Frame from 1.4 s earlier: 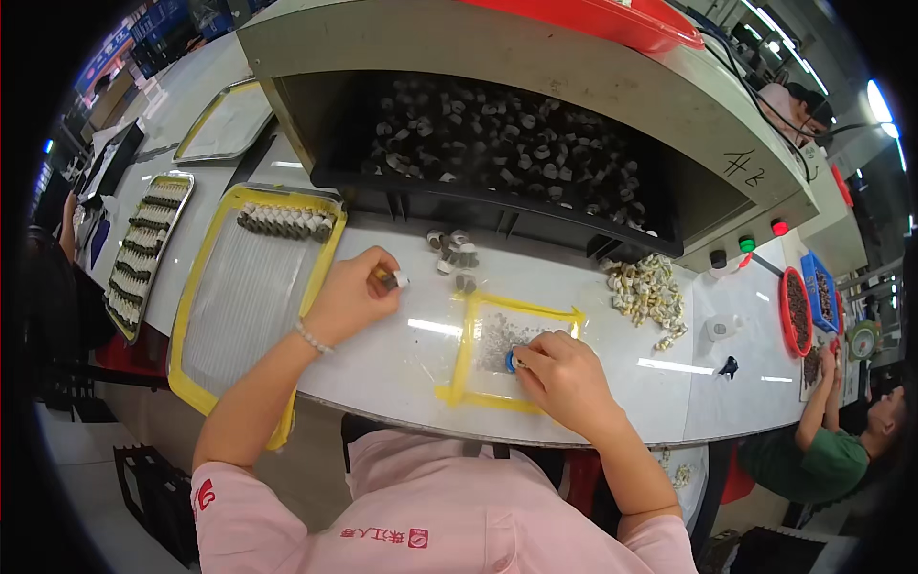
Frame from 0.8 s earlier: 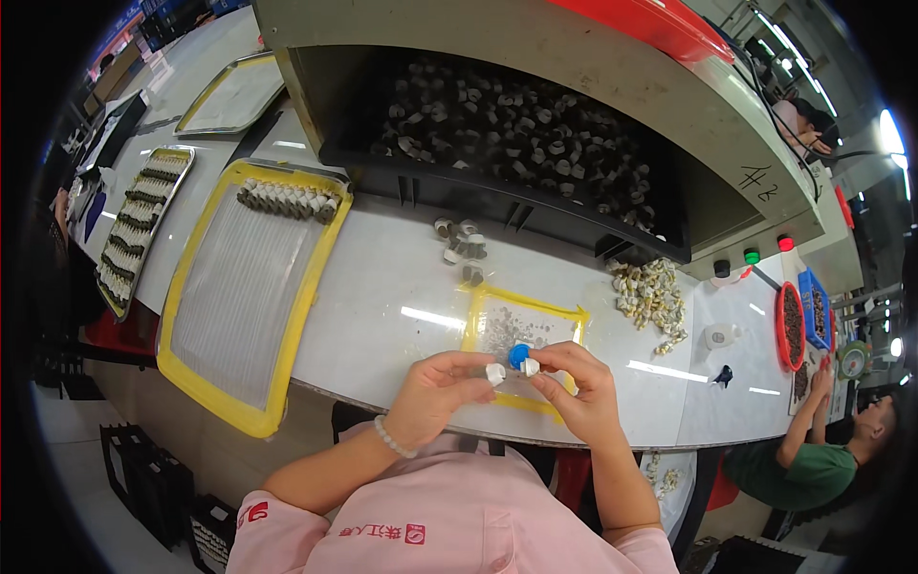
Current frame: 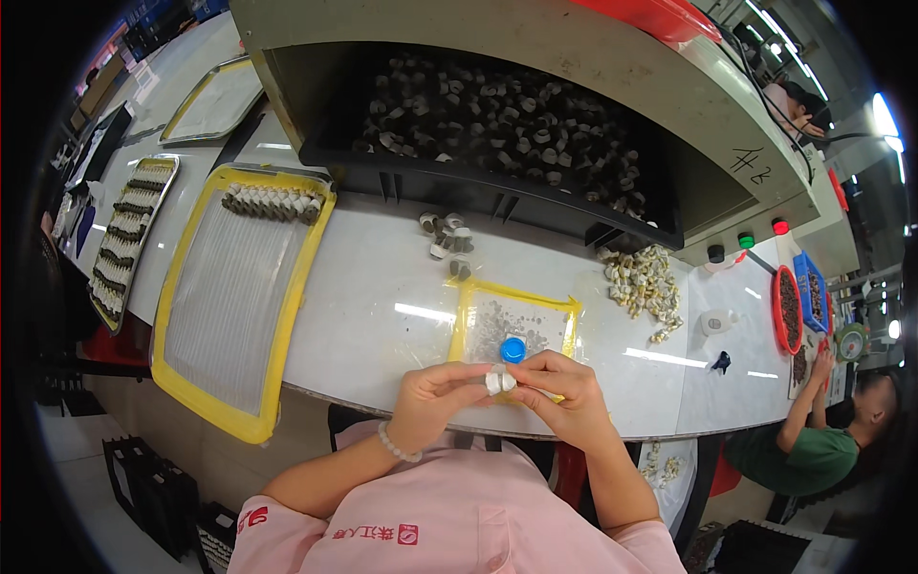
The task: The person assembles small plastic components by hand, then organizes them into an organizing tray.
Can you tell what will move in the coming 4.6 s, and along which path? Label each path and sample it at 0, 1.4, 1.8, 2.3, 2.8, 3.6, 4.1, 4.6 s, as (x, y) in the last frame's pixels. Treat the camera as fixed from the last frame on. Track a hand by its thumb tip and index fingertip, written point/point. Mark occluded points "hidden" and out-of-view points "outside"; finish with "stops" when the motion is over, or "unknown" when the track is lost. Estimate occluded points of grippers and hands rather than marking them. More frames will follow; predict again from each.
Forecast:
white and dark figurine body: (492, 382) (198, 211) (214, 198) (215, 203) hidden hidden hidden hidden
white and gold figurine top: (508, 380) (212, 199) (227, 186) (221, 191) hidden hidden hidden hidden
white and dark figurine body: (440, 248) (440, 248) (440, 248) (432, 259) (425, 270) (483, 371) (491, 376) (490, 380)
white and gold figurine top: hidden (624, 335) (617, 343) (573, 353) (540, 354) (525, 355) (507, 376) (505, 380)
left hand: (478, 392)/(488, 370) (214, 216)/(208, 203) (226, 200)/(220, 190) (407, 272)/(422, 245) (416, 283)/(431, 261) (462, 368)/(468, 357) (476, 378)/(482, 364) (474, 383)/(479, 372)
right hand: (514, 394)/(509, 369) (623, 348)/(630, 332) (617, 357)/(623, 338) (578, 367)/(582, 350) (546, 366)/(547, 348) (531, 366)/(523, 346) (516, 387)/(507, 365) (510, 394)/(504, 370)

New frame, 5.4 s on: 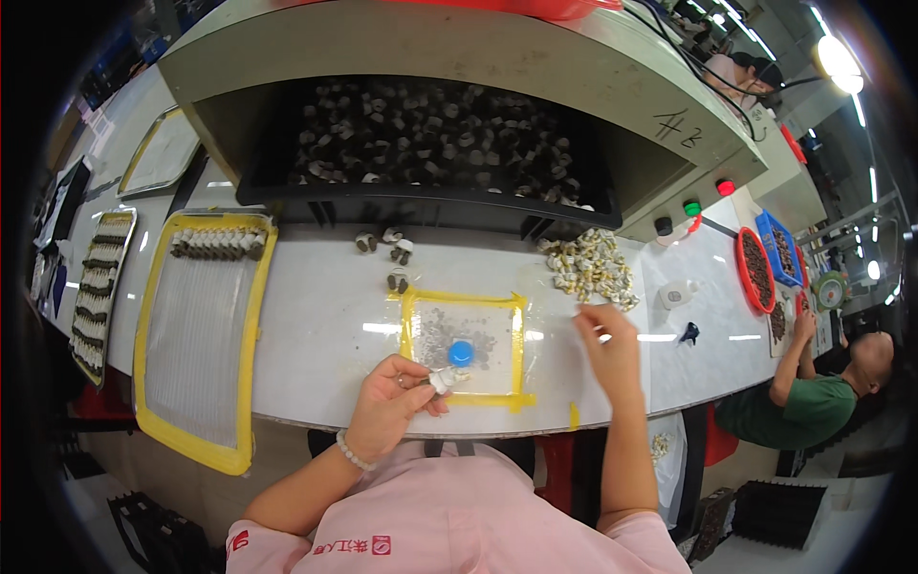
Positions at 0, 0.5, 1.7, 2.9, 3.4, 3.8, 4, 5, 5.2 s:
white and dark figurine body: (438, 382) (423, 369) (468, 404) (472, 404) (472, 407) (471, 396) (336, 360) hidden hidden
white and gold figurine top: (453, 376) (433, 352) (482, 403) (486, 402) (484, 403) (482, 400) (336, 366) hidden hidden
white and gold figurine top: hidden (569, 312) (542, 334) stops
left hand: (425, 386)/(424, 371) (397, 366)/(405, 353) (448, 398)/(464, 394) (453, 395)/(466, 400) (452, 399)/(462, 402) (441, 400)/(454, 391) (311, 372)/(305, 351) (336, 291)/(330, 257) (408, 305)/(400, 270)
right hand: (574, 324)/(578, 311) (573, 322)/(574, 305) (485, 411)/(475, 386) (494, 411)/(483, 385) (492, 413)/(482, 391) (487, 410)/(481, 389) (489, 398)/(483, 382) (575, 347)/(577, 326) (555, 350)/(561, 328)

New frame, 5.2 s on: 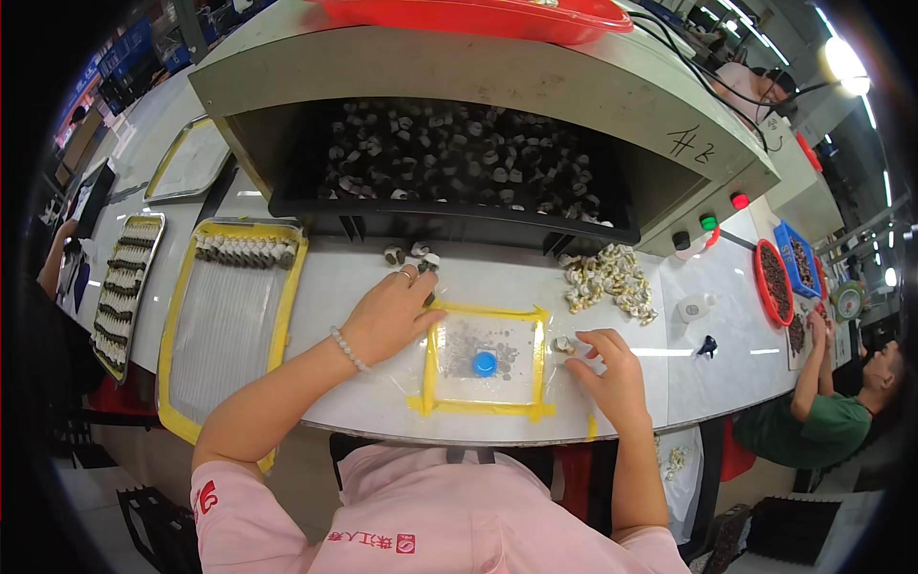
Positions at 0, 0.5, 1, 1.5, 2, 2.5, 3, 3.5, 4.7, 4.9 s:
white and dark figurine body: (429, 298) (416, 360) (437, 394) (465, 388) (471, 396) (325, 338) (273, 288) stops
white and gold figurine top: (564, 344) (551, 349) (486, 364) (490, 377) (481, 393) (340, 331) (282, 273) stops
white and dark figurine body: (394, 255) (394, 255) (394, 255) (394, 255) (394, 255) (394, 255) (394, 255) (400, 257) (469, 385) (470, 386)
white and gold figurine top: hidden hidden hidden hidden hidden (591, 305) (569, 329) (531, 361) (492, 377) (485, 382)
left hand: (435, 316)/(428, 282) (413, 378)/(413, 350) (426, 379)/(442, 385) (452, 391)/(458, 376) (459, 401)/(464, 387) (325, 350)/(316, 335) (283, 293)/(275, 284) (403, 271)/(400, 247) (451, 388)/(456, 373) (453, 389)/(458, 374)
right hand: (576, 362)/(582, 341) (553, 365)/(557, 348) (498, 372)/(496, 362) (497, 391)/(494, 368) (487, 406)/(483, 386) (580, 315)/(585, 299) (572, 339)/(574, 320) (537, 374)/(537, 356) (501, 389)/(491, 364) (493, 393)/(482, 370)

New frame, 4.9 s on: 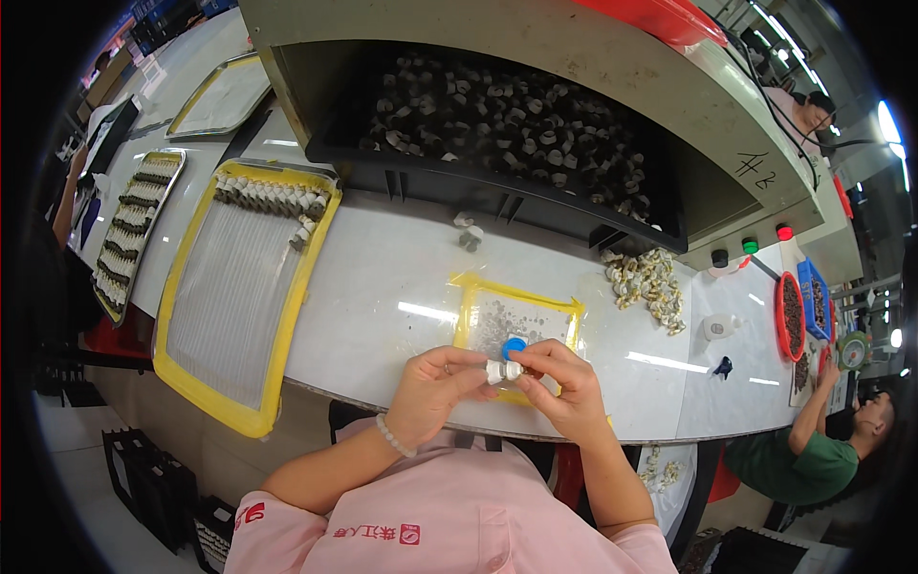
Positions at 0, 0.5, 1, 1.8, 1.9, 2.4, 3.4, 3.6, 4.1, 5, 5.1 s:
white and dark figurine body: (493, 372) (491, 378) (267, 262) (286, 246) stops
white and gold figurine top: (512, 370) (505, 377) (281, 249) (291, 227) stops
white and dark figurine body: (470, 238) (470, 238) (470, 238) (470, 238) (470, 238) (463, 250) (477, 360) (479, 358) (469, 366) (486, 373) (488, 373)
white and gold figurine top: hidden hidden (666, 324) (567, 351) (556, 352) (560, 352) (539, 351) (525, 351) (516, 349) (509, 373) (508, 373)
left hand: (476, 373)/(484, 358) (479, 380)/(486, 365) (274, 273)/(263, 257) (355, 250)/(354, 223) (417, 251)/(418, 221) (456, 269)/(464, 250) (484, 377)/(493, 357) (470, 369)/(477, 351) (454, 365)/(460, 350) (466, 357)/(480, 367) (466, 356)/(480, 367)
right hand: (518, 383)/(511, 358) (512, 391)/(504, 366) (661, 330)/(668, 317) (579, 361)/(580, 347) (571, 363)/(572, 351) (575, 364)/(576, 357) (545, 362)/(548, 344) (533, 364)/(532, 346) (527, 362)/(523, 348) (515, 386)/(511, 363) (514, 385)/(510, 362)

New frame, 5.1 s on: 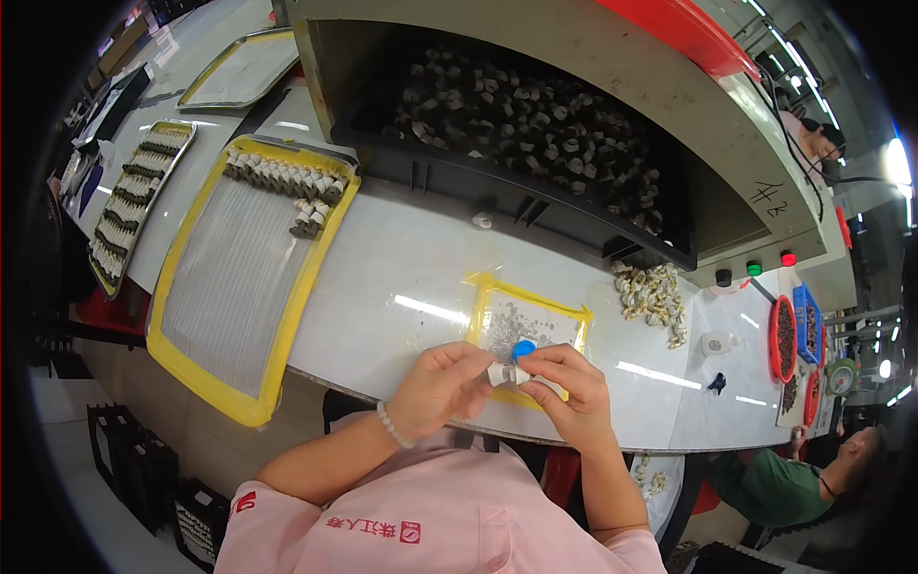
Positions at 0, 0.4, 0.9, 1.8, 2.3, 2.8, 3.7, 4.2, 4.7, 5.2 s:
white and dark figurine body: (298, 227) (298, 227) (298, 227) (298, 227) (298, 227) (298, 227) (304, 229) (307, 230) (449, 387) (501, 394)
white and gold figurine top: (304, 210) (304, 210) (304, 210) (304, 210) (304, 210) (304, 210) hidden hidden (467, 383) (514, 391)
white and dark figurine body: (498, 373) (498, 380) (499, 378) (504, 380) (504, 385) (495, 387) (271, 209) (275, 216) (279, 222) (279, 222)
white and gold figurine top: (519, 375) (511, 380) (511, 379) (520, 384) (521, 389) (511, 392) (284, 191) (292, 205) stops
left hand: (478, 355)/(490, 367) (485, 357)/(497, 366) (496, 359)/(504, 371) (489, 370)/(501, 366) (491, 375)/(501, 379) (484, 378)/(490, 378) (306, 235)/(300, 217) (313, 236)/(306, 218) (432, 385)/(435, 362) (483, 381)/(488, 378)
right hand: (524, 387)/(522, 364) (520, 391)/(516, 373) (530, 392)/(522, 372) (526, 391)/(515, 364) (521, 399)/(516, 369) (513, 400)/(505, 366) (550, 389)/(551, 354) (551, 388)/(553, 352) (491, 389)/(490, 351) (514, 407)/(507, 378)

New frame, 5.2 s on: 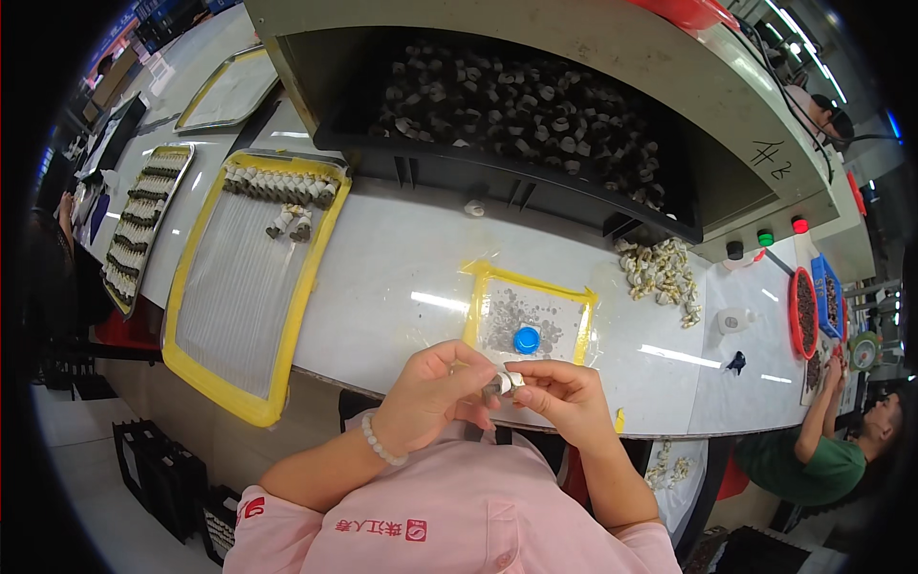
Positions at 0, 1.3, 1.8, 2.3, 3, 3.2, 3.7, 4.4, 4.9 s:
white and dark figurine body: (499, 383) (503, 394) (488, 375) (489, 367) (504, 365) (508, 367) (511, 377) stops
white and gold figurine top: (515, 380) (517, 396) (551, 366) (532, 339) (539, 349) (538, 360) (522, 374) (523, 376) (530, 385)
left hand: (481, 371)/(487, 368) (496, 394)/(501, 379) (477, 377)/(488, 360) (476, 375)/(481, 354) (485, 374)/(494, 352) (492, 377)/(500, 353) (496, 386)/(503, 367) (495, 375)/(506, 366) (493, 374)/(505, 372)
right hand: (515, 396)/(508, 367) (517, 411)/(512, 383) (551, 382)/(550, 353) (537, 352)/(537, 336) (544, 365)/(538, 340) (541, 374)/(535, 349) (527, 390)/(524, 366) (527, 394)/(524, 368) (526, 403)/(528, 362)

